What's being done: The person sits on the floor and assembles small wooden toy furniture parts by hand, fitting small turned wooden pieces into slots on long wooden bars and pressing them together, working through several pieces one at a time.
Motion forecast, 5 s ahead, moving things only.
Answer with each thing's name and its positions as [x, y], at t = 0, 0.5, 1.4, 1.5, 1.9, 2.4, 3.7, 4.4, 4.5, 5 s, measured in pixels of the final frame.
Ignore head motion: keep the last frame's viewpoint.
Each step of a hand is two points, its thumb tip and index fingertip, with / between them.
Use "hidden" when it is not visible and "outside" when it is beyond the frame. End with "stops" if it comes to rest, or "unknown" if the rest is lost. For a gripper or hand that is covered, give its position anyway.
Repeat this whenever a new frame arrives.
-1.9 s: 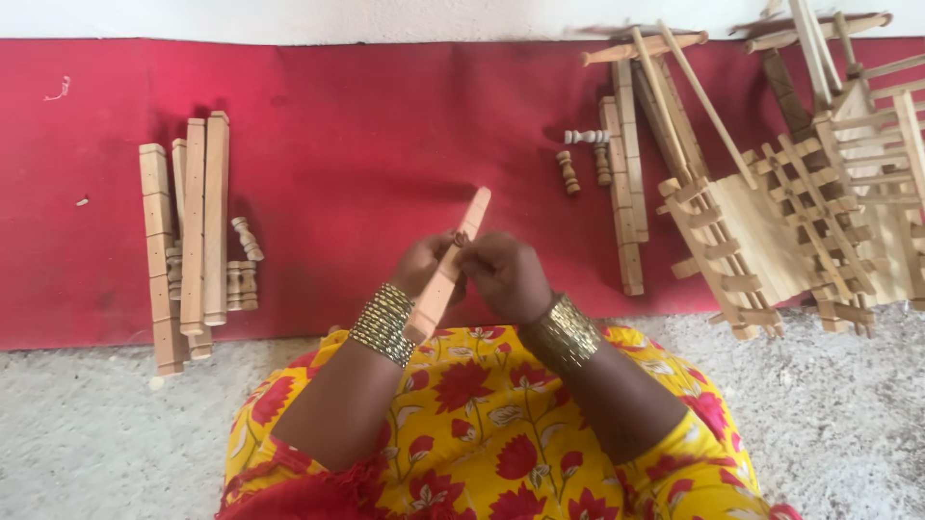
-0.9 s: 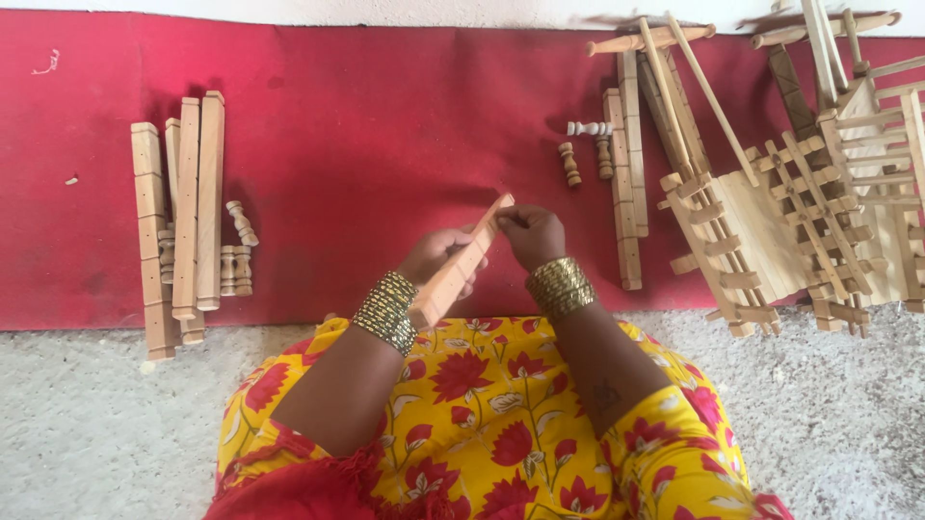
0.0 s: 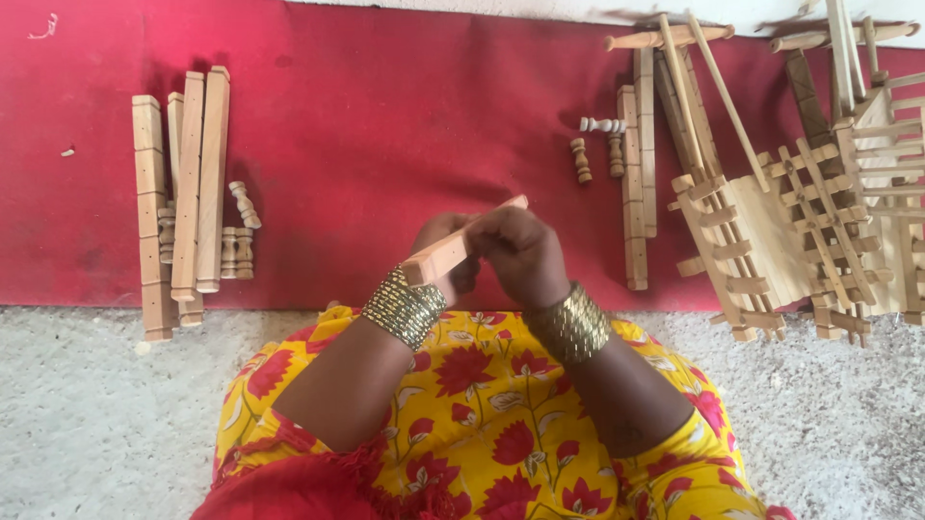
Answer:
long grooved wooden bar: [468, 238] [457, 208] [445, 200] [440, 191] [406, 192] [299, 166] [214, 164] stops
long grooved wooden bar: [633, 188] [633, 188] [633, 188] [633, 188] [633, 188] [633, 188] [620, 170] [594, 161] [579, 173] [532, 209]
left hand: [472, 217]/[477, 233] [479, 239]/[484, 200] [454, 198]/[444, 188] [453, 188]/[448, 188] [404, 181]/[399, 175] [275, 303]/[251, 262] [401, 254]/[398, 216] [595, 205]/[613, 220] [577, 202]/[592, 220] [505, 261]/[516, 230]
right hand: [484, 238]/[481, 235] [490, 221]/[484, 212] [526, 201]/[523, 198] [519, 201]/[515, 197] [500, 192]/[500, 187] [299, 174]/[291, 161] [610, 235]/[608, 227] [576, 221]/[570, 225] [565, 219]/[559, 224] [527, 199]/[515, 181]

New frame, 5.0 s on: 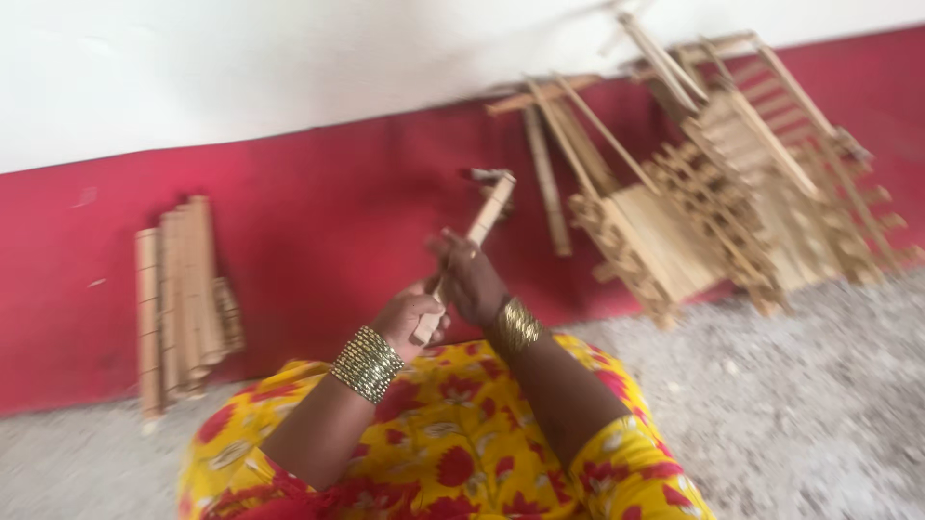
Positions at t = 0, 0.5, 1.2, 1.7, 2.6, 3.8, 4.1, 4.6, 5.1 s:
long grooved wooden bar: [464, 257] [406, 260] [426, 257] [432, 277] [410, 280] [380, 281] [367, 276] [377, 267] [390, 282]
left hand: [440, 306]/[452, 278] [378, 305]/[399, 280] [392, 306]/[415, 284] [366, 322]/[407, 293] [315, 265]/[304, 264] [245, 276]/[258, 283] [218, 264]/[226, 267] [251, 280]/[266, 289] [266, 275]/[290, 281]
right hand: [452, 249]/[442, 237] [397, 273]/[386, 274] [406, 296]/[392, 281] [448, 242]/[442, 237] [422, 252]/[435, 277] [379, 269]/[390, 280] [464, 246]/[475, 270] [347, 276]/[361, 268] [359, 278]/[373, 279]

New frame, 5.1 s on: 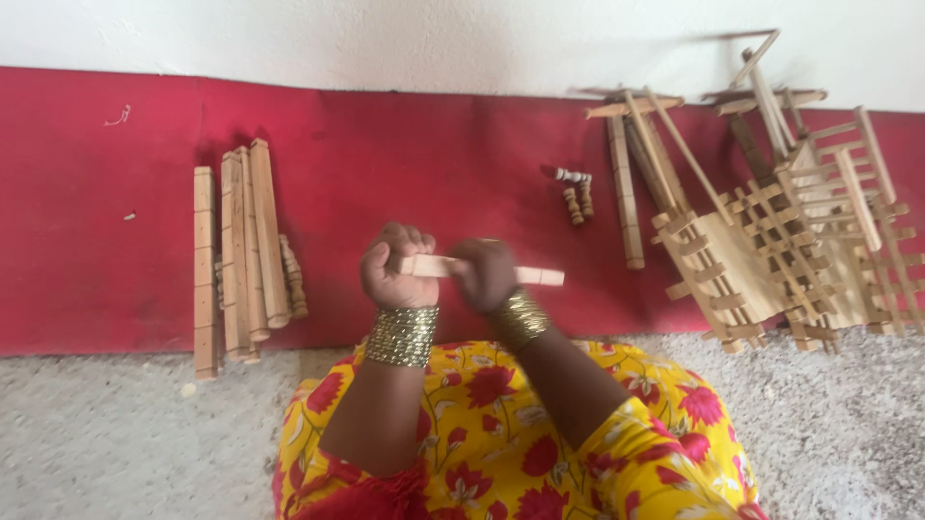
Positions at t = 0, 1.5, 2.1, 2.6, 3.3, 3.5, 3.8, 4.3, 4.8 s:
long grooved wooden bar: [478, 270] [464, 225] [527, 276] [495, 258] [484, 272] [479, 267] [483, 273] [493, 247] [476, 246]
left hand: [375, 246]/[398, 256] [455, 232]/[475, 240] [513, 284]/[524, 297] [485, 249]/[503, 263] [478, 261]/[484, 273] [475, 254]/[488, 259] [449, 255]/[489, 258] [493, 260]/[489, 232] [472, 255]/[459, 237]
right hand: [456, 261]/[461, 264] [505, 268]/[495, 249] [544, 225]/[547, 217] [516, 254]/[511, 250] [518, 250]/[513, 247] [521, 244]/[516, 239] [480, 277]/[475, 272] [526, 238]/[522, 234] [495, 240]/[489, 239]

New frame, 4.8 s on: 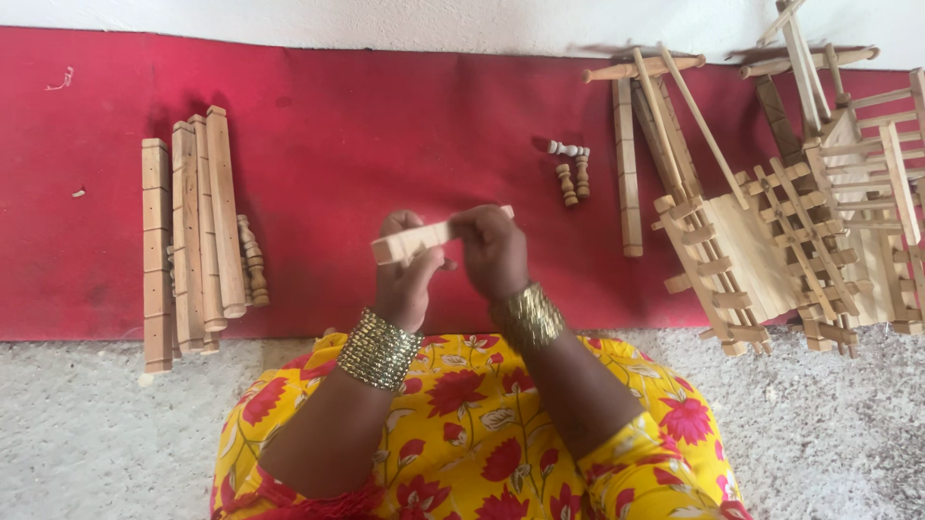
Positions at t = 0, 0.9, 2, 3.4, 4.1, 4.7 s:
long grooved wooden bar: [445, 233] [444, 226] [455, 235] [424, 215] [418, 219] [418, 210]
left hand: [436, 245]/[423, 224] [376, 251]/[428, 218] [417, 257]/[444, 209] [396, 228]/[384, 198] [372, 221]/[376, 201] [338, 211]/[357, 190]
right hand: [468, 226]/[462, 224] [494, 210]/[490, 208] [440, 247]/[435, 237] [462, 210]/[453, 204] [476, 225]/[467, 202] [480, 217]/[478, 193]

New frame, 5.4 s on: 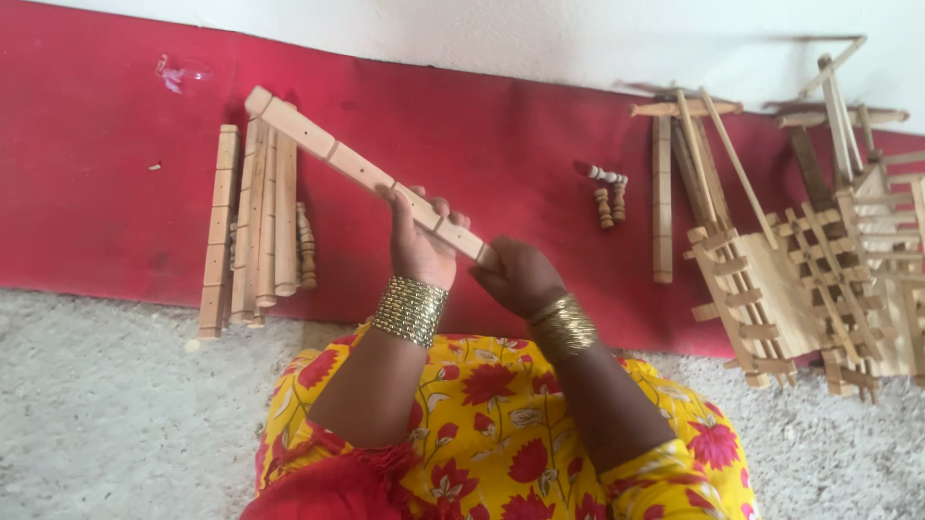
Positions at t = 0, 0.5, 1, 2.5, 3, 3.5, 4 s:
long grooved wooden bar: [376, 179] [418, 165] [444, 166] [480, 218] [515, 280] [488, 256] [482, 237]
left hand: [387, 191]/[420, 193] [447, 194]/[455, 191] [456, 199]/[471, 202] [461, 219]/[480, 231] [512, 274]/[522, 287] [472, 236]/[488, 250] [422, 263]/[450, 228]
right hand: [475, 271]/[494, 265] [471, 271]/[490, 265] [485, 278]/[497, 240] [478, 307]/[472, 235] [579, 223]/[573, 189] [503, 260]/[486, 232] [512, 240]/[515, 214]

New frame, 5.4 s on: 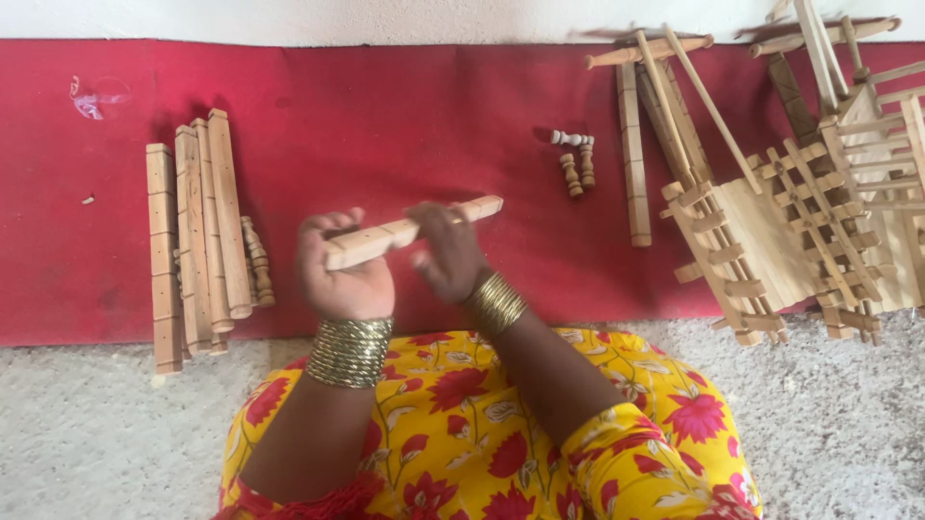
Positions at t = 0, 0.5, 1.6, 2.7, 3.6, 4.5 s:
long grooved wooden bar: [415, 230] [427, 235] [258, 182] [213, 206] [204, 229] [204, 229]
left hand: [314, 236]/[330, 234] [319, 237]/[345, 251] [270, 199]/[311, 182] [255, 233]/[231, 229] [495, 232]/[492, 210] [591, 206]/[584, 210]
right hand: [417, 254]/[414, 215] [397, 288]/[379, 227] [399, 292]/[396, 277] [261, 250]/[267, 257] [592, 239]/[585, 228] [582, 225]/[578, 226]

